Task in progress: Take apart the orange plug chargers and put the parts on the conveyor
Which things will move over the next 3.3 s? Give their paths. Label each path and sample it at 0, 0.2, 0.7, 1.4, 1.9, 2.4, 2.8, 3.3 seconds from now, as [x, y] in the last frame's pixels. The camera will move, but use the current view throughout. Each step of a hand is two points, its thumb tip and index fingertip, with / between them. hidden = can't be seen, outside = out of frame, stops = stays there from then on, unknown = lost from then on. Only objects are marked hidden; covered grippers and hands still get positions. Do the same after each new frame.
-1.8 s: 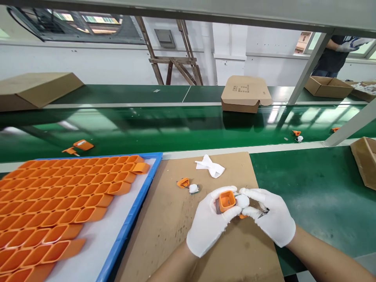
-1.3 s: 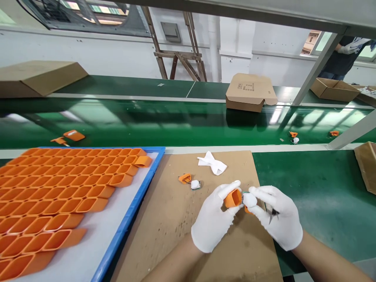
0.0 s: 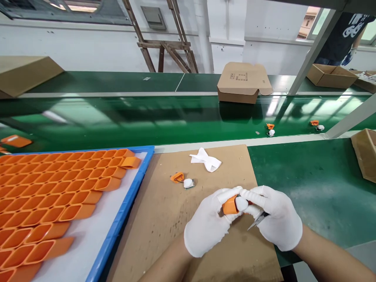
orange charger shell: [230, 206] [236, 203] [239, 199] [243, 221] [253, 219] [236, 208] [238, 207] [238, 210]
orange plug with white-wrapped circuit board: [242, 204] [246, 203] [247, 197] [256, 226] [264, 223] [250, 208] [253, 204] [253, 211]
metal tweezers: [258, 220] [254, 228] [243, 233] [264, 203] [267, 205] [262, 214] [257, 199] [262, 189]
left hand: [237, 209]/[245, 189] [237, 210]/[246, 191] [242, 207]/[241, 187] [245, 222]/[250, 201] [249, 222]/[254, 201] [241, 207]/[242, 189] [234, 206]/[239, 187] [237, 204]/[243, 187]
right hand: [255, 210]/[238, 193] [258, 213]/[236, 196] [257, 211]/[241, 194] [241, 221]/[238, 226] [243, 217]/[240, 225] [253, 211]/[255, 220] [238, 203]/[241, 197] [241, 203]/[243, 193]

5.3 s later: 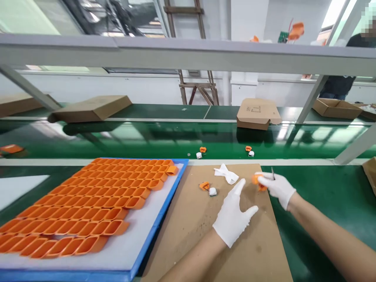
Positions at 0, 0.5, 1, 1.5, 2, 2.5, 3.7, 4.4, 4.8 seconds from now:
orange charger shell: [257, 179] [258, 165] [259, 152] stops
orange plug with white-wrapped circuit board: [262, 186] [265, 169] [268, 153] stops
orange charger shell: hidden hidden [125, 218] [240, 202] [239, 207] [242, 214] [244, 216] [242, 203] [240, 199]
orange plug with white-wrapped circuit board: [250, 151] [250, 151] [232, 150] [248, 184] [249, 200] hidden [254, 205] [263, 194] [264, 193]
metal tweezers: [273, 174] [265, 144] [267, 160] [270, 189] [265, 206] hidden [265, 210] [278, 198] [279, 200]
left hand: [252, 206]/[251, 189] [150, 216]/[147, 220] [135, 217]/[133, 222] [243, 192]/[243, 198] [245, 190]/[247, 206] [253, 198]/[248, 219] [252, 200]/[250, 219] [248, 205]/[247, 186] [247, 203]/[244, 191]
right hand: [257, 176]/[256, 175] [262, 145]/[265, 144] [228, 148]/[229, 149] [247, 193]/[247, 184] [249, 212]/[246, 194] unknown

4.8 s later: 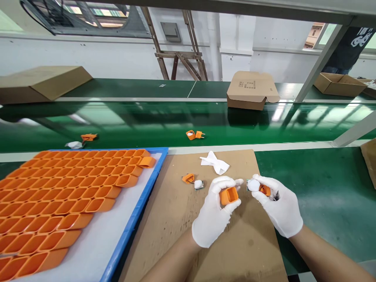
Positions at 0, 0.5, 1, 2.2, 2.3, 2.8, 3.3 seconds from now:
orange charger shell: [229, 196] [232, 204] [234, 197] [235, 201] [236, 200] [234, 197] [241, 209]
orange plug with white-wrapped circuit board: [258, 187] [261, 188] [255, 200] [249, 201] [249, 201] [246, 201] [254, 218]
metal tweezers: [276, 196] [278, 200] [276, 212] [255, 226] [251, 227] [274, 209] [263, 192]
left hand: [238, 200]/[234, 187] [227, 206]/[242, 190] [230, 191]/[240, 189] [239, 197]/[243, 192] [240, 195]/[244, 190] [235, 196]/[240, 186] [243, 208]/[247, 199]
right hand: [255, 192]/[253, 179] [258, 191]/[256, 177] [254, 200]/[250, 188] [257, 211]/[245, 207] [256, 213]/[242, 200] [253, 197]/[245, 195] [246, 209]/[250, 200]

